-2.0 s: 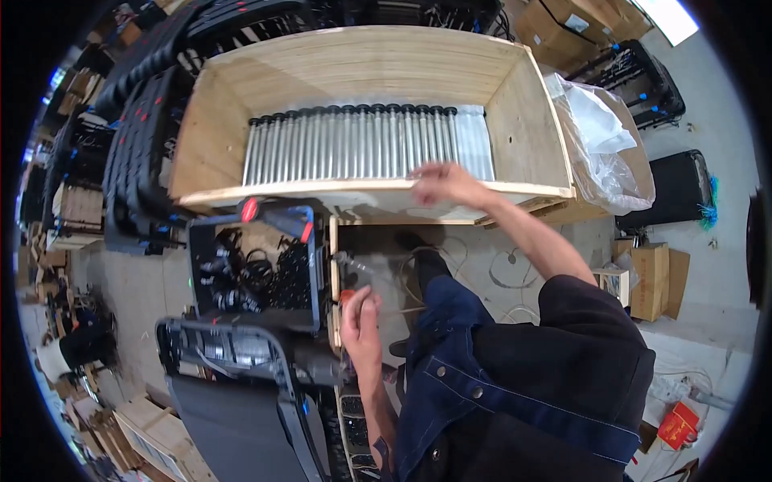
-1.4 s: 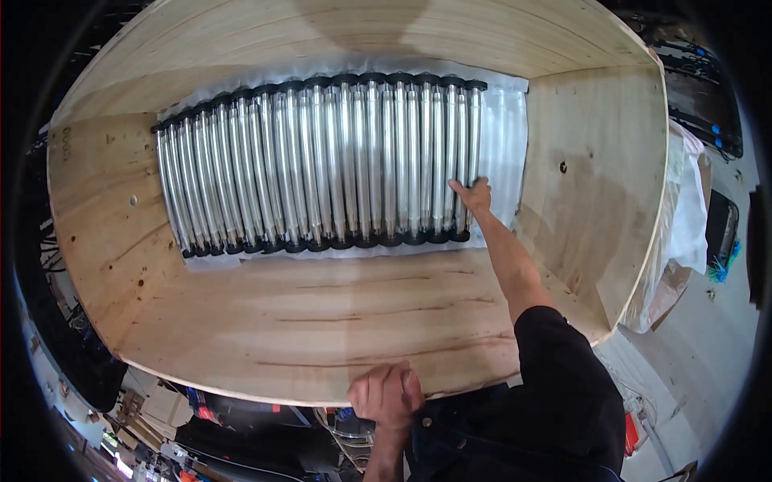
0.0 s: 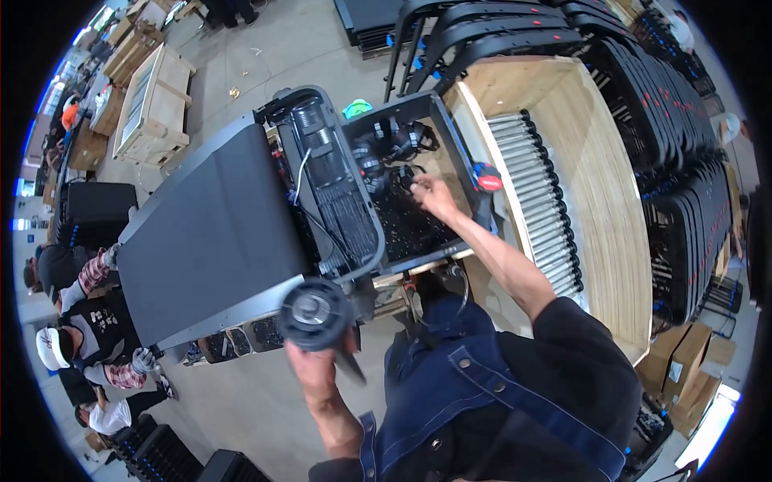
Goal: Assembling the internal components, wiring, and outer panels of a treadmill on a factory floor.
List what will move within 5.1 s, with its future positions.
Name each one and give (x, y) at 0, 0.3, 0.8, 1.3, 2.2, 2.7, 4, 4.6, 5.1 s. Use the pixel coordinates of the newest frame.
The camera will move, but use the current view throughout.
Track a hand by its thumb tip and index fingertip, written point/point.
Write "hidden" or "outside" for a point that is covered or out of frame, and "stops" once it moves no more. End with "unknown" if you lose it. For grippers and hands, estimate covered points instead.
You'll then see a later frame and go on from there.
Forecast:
steel roller with black pulley: (323, 328) (368, 331) (391, 294) (397, 320) (226, 145) (227, 124) (319, 287) (322, 277) (334, 283)
black rubber drive belt: hidden hidden (411, 215) (383, 338) (307, 94) (266, 81) (260, 104) (268, 108) (270, 107)
left hand: (329, 333)/(333, 306) (369, 327)/(373, 321) (393, 296)/(389, 276) (407, 324)/(388, 296) (265, 135)/(259, 131) (218, 155)/(212, 155) (336, 298)/(332, 300) (342, 285)/(332, 289) (333, 287)/(328, 293)
right hand: (413, 186)/(414, 182) (413, 180)/(410, 170) (429, 205)/(424, 202) (408, 335)/(402, 315) (297, 100)/(318, 91) (252, 83)/(275, 93) (272, 106)/(291, 110) (277, 98)/(296, 101) (409, 211)/(415, 211)

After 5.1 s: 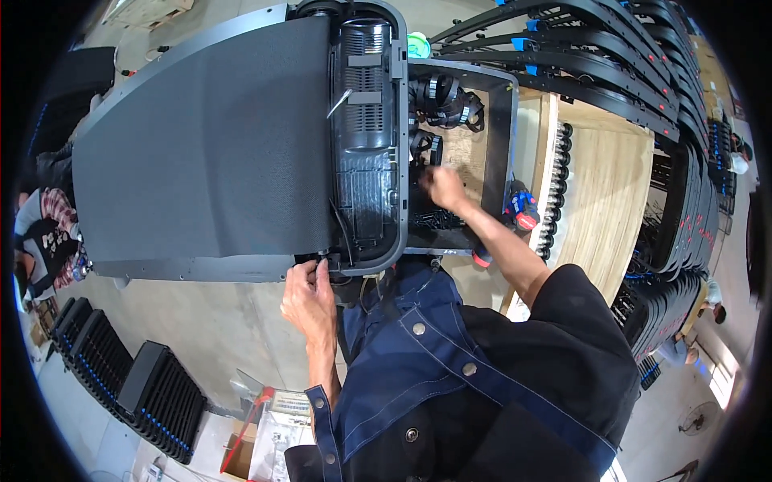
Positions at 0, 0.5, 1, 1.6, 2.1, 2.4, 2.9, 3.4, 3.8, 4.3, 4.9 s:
blue and red drill with long bit: (521, 211) (521, 211) (521, 211) (521, 211) (521, 211) (521, 211) (526, 250) (455, 297) (462, 286) (465, 272) (465, 259)
long black bolt: hidden (430, 187) (390, 250) (352, 244) (341, 248) hidden hidden hidden hidden hidden hidden
left hand: (321, 262)/(314, 266) (318, 272)/(310, 268) (315, 250)/(331, 247) (307, 256)/(321, 246) (312, 258)/(324, 246) (313, 252)/(315, 243) (317, 253)/(319, 244) (316, 255)/(317, 248) (315, 256)/(316, 249) (310, 264)/(327, 244) (230, 221)/(203, 197)
right hand: (421, 180)/(426, 180) (425, 188)/(430, 184) (399, 258)/(405, 250) (363, 259)/(370, 255) (359, 266)/(352, 254) (426, 258)/(436, 249) (501, 255)/(518, 247) (436, 311)/(441, 292) (445, 302)/(448, 287) (448, 290)/(449, 274) (448, 280)/(446, 259)

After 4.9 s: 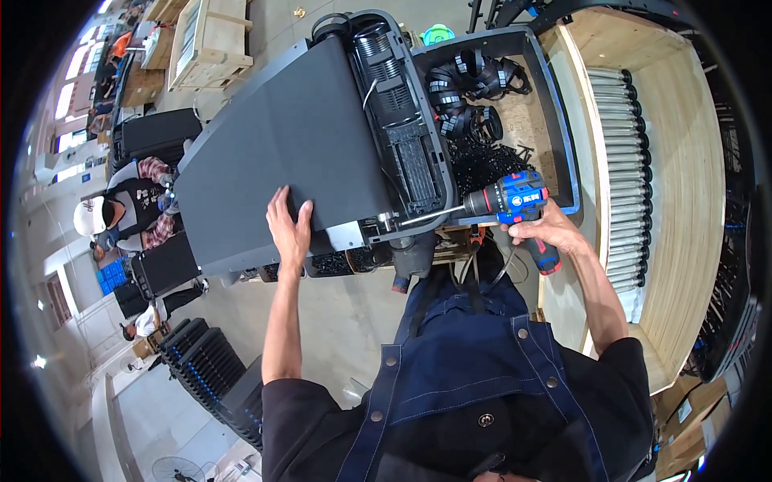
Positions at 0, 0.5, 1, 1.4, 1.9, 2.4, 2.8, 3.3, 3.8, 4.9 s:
black treadmill deck: (302, 151) (302, 151) (302, 151) (302, 151) (302, 151) (302, 151) (302, 151) (302, 151) (289, 144) (332, 131)
blue and red drill with long bit: (516, 202) (596, 179) (581, 160) (573, 176) stops
left hand: (309, 203)/(286, 188) (305, 210)/(288, 197) (314, 208)/(294, 193) (299, 244)/(283, 221) (249, 257)/(238, 245) (256, 253)/(239, 242) (254, 255)/(237, 243) (253, 255)/(239, 243) (250, 261)/(238, 252) (170, 110)/(172, 123)
right hand: (511, 233)/(509, 213) (575, 192)/(589, 177) (566, 201)/(592, 186) (377, 272)/(381, 258) (311, 231)/(319, 224) (317, 225)/(317, 230) (314, 229)/(318, 228) (314, 233)/(321, 228) (312, 237)/(313, 236) (347, 221)/(333, 210)

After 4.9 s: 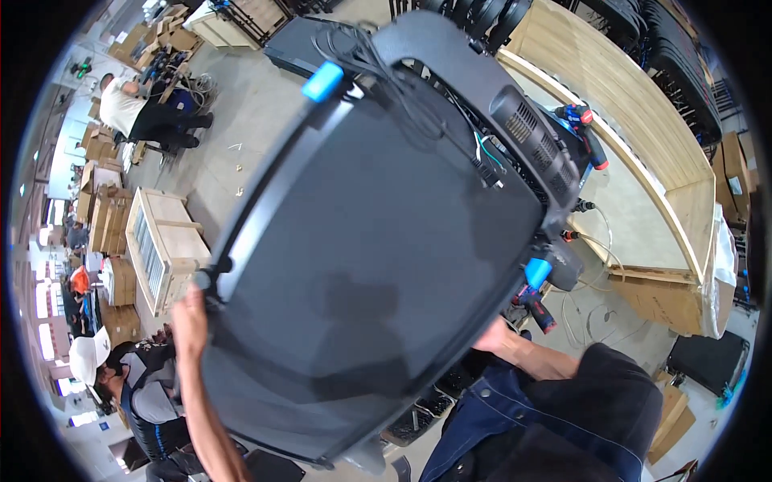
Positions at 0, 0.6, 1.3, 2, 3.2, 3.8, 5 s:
black treadmill deck: (374, 253) (379, 282) (377, 296) (368, 305) (388, 283) stops
blue and red drill with short bit: (533, 306) (533, 306) (533, 306) (533, 306) (520, 290) (560, 318) (560, 303)
left hand: (193, 283)/(196, 307) (355, 409)/(336, 398) (382, 432)/(368, 425) (384, 427)/(369, 420) (491, 352)/(483, 347) (496, 342)/(492, 342) (481, 343)/(488, 335)
right hand: (477, 297)/(457, 298) (462, 299)/(446, 312) (460, 308)/(449, 313) (471, 311)/(462, 307) (524, 308)/(532, 274) (573, 324)/(558, 316) (567, 331)/(554, 322)

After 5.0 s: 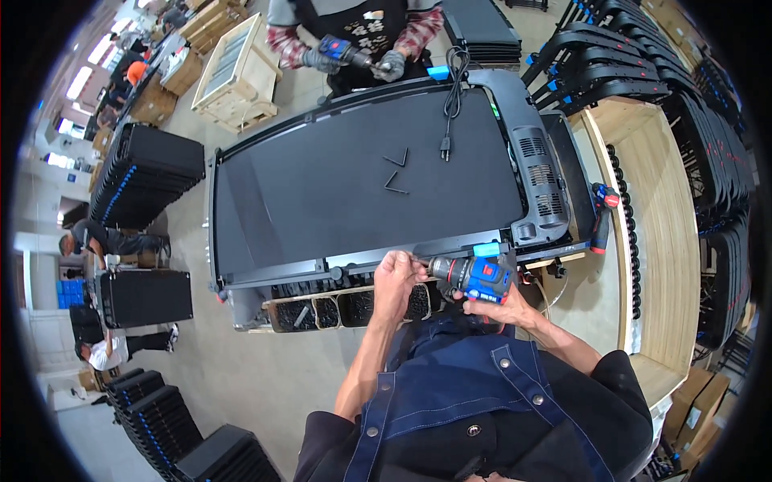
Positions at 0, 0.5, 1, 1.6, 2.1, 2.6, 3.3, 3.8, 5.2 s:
blue and red drill with short bit: (478, 278) (522, 264) (535, 271) (515, 250) (497, 239) (483, 242) (478, 236) (509, 264) (508, 272)
black L-shaped bracket: (394, 184) (394, 174) (437, 245) (456, 233) stops
left hand: (400, 253)/(410, 257) (402, 179)/(400, 171) (431, 248)/(422, 250) (452, 235)/(454, 225) (453, 235)/(455, 226) (456, 235)/(457, 229) (424, 304)/(420, 296) (414, 306)/(409, 307) (451, 261)/(468, 265)
right hand: (466, 311)/(463, 296) (506, 287)/(505, 270) (517, 293)/(519, 268) (522, 275)/(525, 258) (518, 261)/(517, 249) (509, 257)/(505, 240) (512, 248)/(504, 235) (514, 289)/(513, 269) (506, 302)/(505, 277)

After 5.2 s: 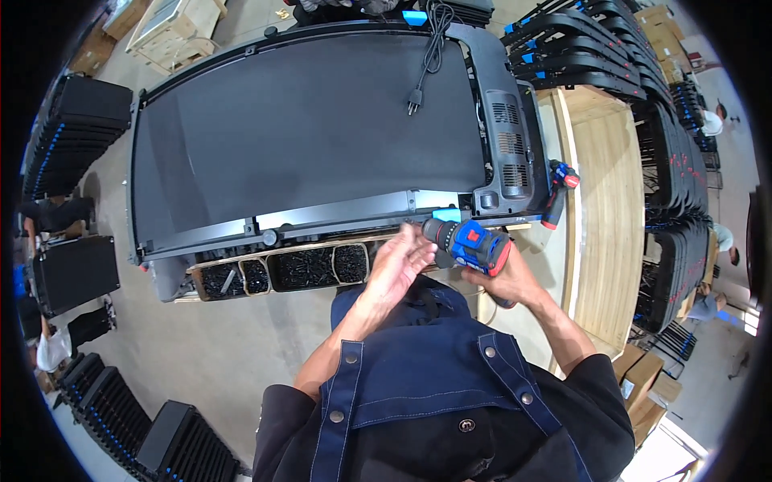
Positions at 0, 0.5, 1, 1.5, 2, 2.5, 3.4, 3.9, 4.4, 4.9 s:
black treadmill deck: (326, 133) (326, 133) (326, 133) (326, 133) (297, 127) (294, 144) (202, 231) (120, 304) (146, 302) (124, 317)
blue and red drill with short bit: (473, 246) (463, 216) (464, 223) (456, 256) hidden hidden hidden hidden hidden hidden
left hand: (404, 226)/(422, 232) (423, 222)/(435, 227) (418, 239)/(431, 243) (267, 241)/(251, 233) (289, 246)/(287, 219) (260, 260)/(244, 233) (153, 446)/(100, 420) outside (99, 458)/(85, 433) (126, 423)/(125, 412)
right hand: (465, 276)/(464, 249) (478, 237)/(476, 222) (481, 236)/(474, 217) (462, 278)/(456, 252) (395, 258)/(404, 245) (365, 232)/(360, 233) (295, 215)/(301, 204) (178, 300)/(186, 291) (131, 323)/(139, 324) (87, 330)/(95, 336)

